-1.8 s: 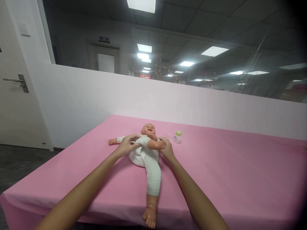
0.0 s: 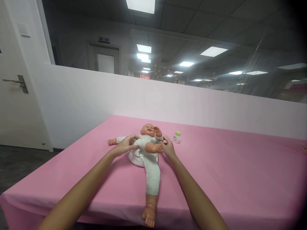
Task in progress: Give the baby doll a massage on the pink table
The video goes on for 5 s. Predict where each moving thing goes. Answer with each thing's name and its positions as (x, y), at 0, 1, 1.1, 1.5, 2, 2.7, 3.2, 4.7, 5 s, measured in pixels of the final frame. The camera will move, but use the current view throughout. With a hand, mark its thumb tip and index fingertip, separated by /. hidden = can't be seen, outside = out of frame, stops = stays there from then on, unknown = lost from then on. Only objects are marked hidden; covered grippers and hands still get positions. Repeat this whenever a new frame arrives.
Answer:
left hand: (139, 147)/(141, 141) (125, 165)/(134, 157) (124, 166)/(133, 158) (128, 164)/(131, 159) (139, 145)/(129, 148) stops
right hand: (159, 140)/(159, 140) (166, 139)/(166, 143) (166, 139)/(166, 142) (166, 138)/(167, 142) (167, 141)/(168, 147) (167, 143)/(169, 150) stops

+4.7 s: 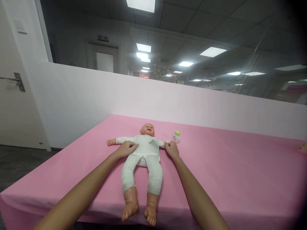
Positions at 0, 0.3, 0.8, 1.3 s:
right hand: (165, 143)/(167, 150) (165, 143)/(167, 150) (163, 140)/(163, 138) (161, 140)/(160, 139)

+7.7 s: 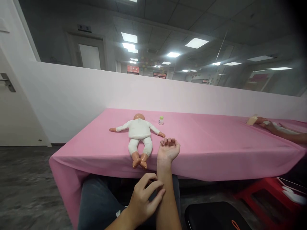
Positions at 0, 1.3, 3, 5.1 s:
left hand: (160, 189)/(164, 182) (161, 196)/(163, 187) (161, 199)/(161, 187) unknown

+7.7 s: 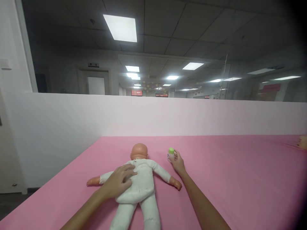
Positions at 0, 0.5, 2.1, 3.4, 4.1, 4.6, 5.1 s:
left hand: (130, 180)/(138, 174) (160, 141)/(161, 145) unknown
right hand: (170, 156)/(173, 150) (177, 149)/(183, 141) (145, 164)/(143, 155) (143, 179)/(142, 168) (143, 177)/(141, 173) (143, 176)/(140, 174) (143, 176)/(141, 168)

